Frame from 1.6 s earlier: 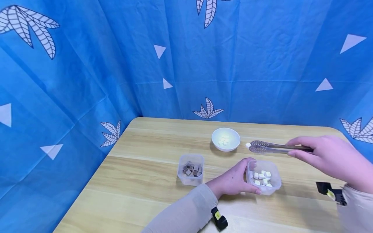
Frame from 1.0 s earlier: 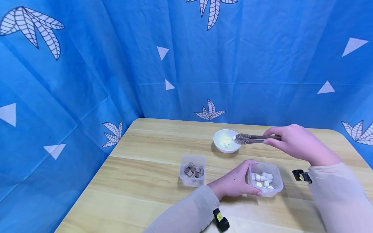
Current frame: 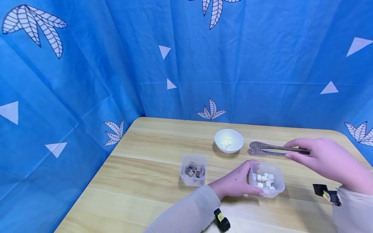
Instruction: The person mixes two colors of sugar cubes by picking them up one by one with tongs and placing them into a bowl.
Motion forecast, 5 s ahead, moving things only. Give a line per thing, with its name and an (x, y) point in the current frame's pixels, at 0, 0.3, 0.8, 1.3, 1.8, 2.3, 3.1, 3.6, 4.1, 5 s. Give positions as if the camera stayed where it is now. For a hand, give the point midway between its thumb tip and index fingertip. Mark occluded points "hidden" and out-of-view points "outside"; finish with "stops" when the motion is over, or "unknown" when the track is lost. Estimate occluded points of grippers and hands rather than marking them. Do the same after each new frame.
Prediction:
metal tongs: (274, 150) (282, 161) (279, 171) (274, 173) (275, 173) (281, 168) (263, 144) (255, 136) (255, 137) (284, 159)
white sugar cube: hidden hidden hidden hidden hidden (259, 171) (241, 144) (235, 139) hidden hidden
right hand: (284, 153) (292, 163) (285, 172) (278, 176) (278, 176) (290, 169) (274, 145) (261, 138) (261, 139) (294, 162)

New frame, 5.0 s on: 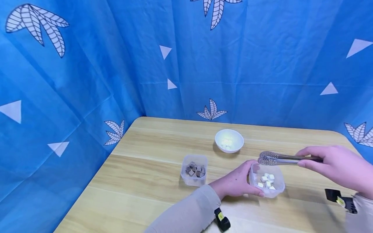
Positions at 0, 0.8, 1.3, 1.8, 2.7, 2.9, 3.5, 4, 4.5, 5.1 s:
metal tongs: (284, 159) (276, 172) (280, 169) (282, 164) (274, 142) (266, 138) (258, 137) (270, 142) (285, 162) (281, 174)
white sugar cube: hidden hidden (261, 173) (259, 168) (250, 144) (245, 140) hidden hidden hidden hidden
right hand: (294, 162) (283, 177) (288, 172) (291, 166) (287, 145) (277, 140) (266, 139) (276, 146) (292, 165) (287, 179)

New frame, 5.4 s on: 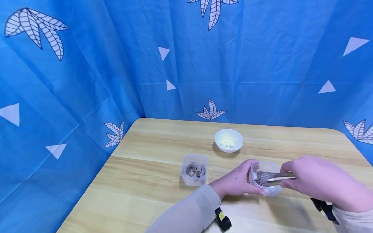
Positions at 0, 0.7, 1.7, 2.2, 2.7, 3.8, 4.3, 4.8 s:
metal tongs: (275, 178) (276, 174) (278, 172) (283, 168) (272, 149) (254, 141) (264, 145) (281, 156)
white sugar cube: hidden hidden (259, 176) (260, 169) (247, 147) (235, 140) hidden hidden
right hand: (281, 183) (282, 180) (283, 176) (292, 172) (282, 153) (261, 144) (272, 147) (288, 157)

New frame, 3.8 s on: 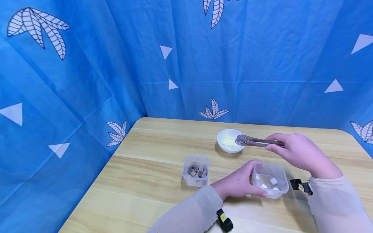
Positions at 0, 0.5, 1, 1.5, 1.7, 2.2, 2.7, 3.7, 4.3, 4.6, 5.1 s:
metal tongs: (258, 142) (268, 146) (285, 158) (286, 166) (281, 169) (277, 171) (282, 168) (278, 142) (264, 139) (260, 137) (261, 139)
white sugar cube: hidden hidden hidden hidden hidden hidden (262, 171) (255, 140) (243, 138) (241, 137) hidden
right hand: (264, 146) (276, 148) (292, 159) (295, 166) (288, 170) (281, 172) (290, 168) (290, 145) (272, 141) (268, 140) (268, 141)

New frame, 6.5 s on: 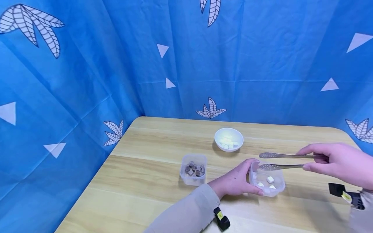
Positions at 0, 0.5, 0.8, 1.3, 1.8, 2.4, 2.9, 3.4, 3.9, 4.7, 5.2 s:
metal tongs: (287, 161) (280, 177) (275, 177) (273, 170) (273, 171) (281, 168) (284, 156) (266, 143) (258, 141) (258, 142) (267, 145)
white sugar cube: hidden hidden hidden hidden hidden (259, 170) (259, 156) (242, 140) (237, 139) hidden hidden
right hand: (298, 162) (290, 176) (282, 178) (279, 173) (277, 173) (289, 170) (295, 159) (275, 147) (264, 145) (264, 144) (275, 148)

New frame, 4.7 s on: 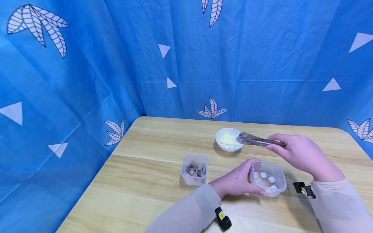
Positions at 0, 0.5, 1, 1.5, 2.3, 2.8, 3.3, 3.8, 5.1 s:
metal tongs: (259, 142) (268, 146) (281, 152) (287, 162) (279, 171) (276, 169) (282, 170) (277, 172) (263, 144)
white sugar cube: (263, 175) (263, 175) (263, 175) (263, 175) hidden hidden hidden (261, 174) (242, 144)
right hand: (265, 144) (276, 148) (290, 153) (296, 163) (285, 173) (283, 172) (287, 173) (283, 174) (270, 146)

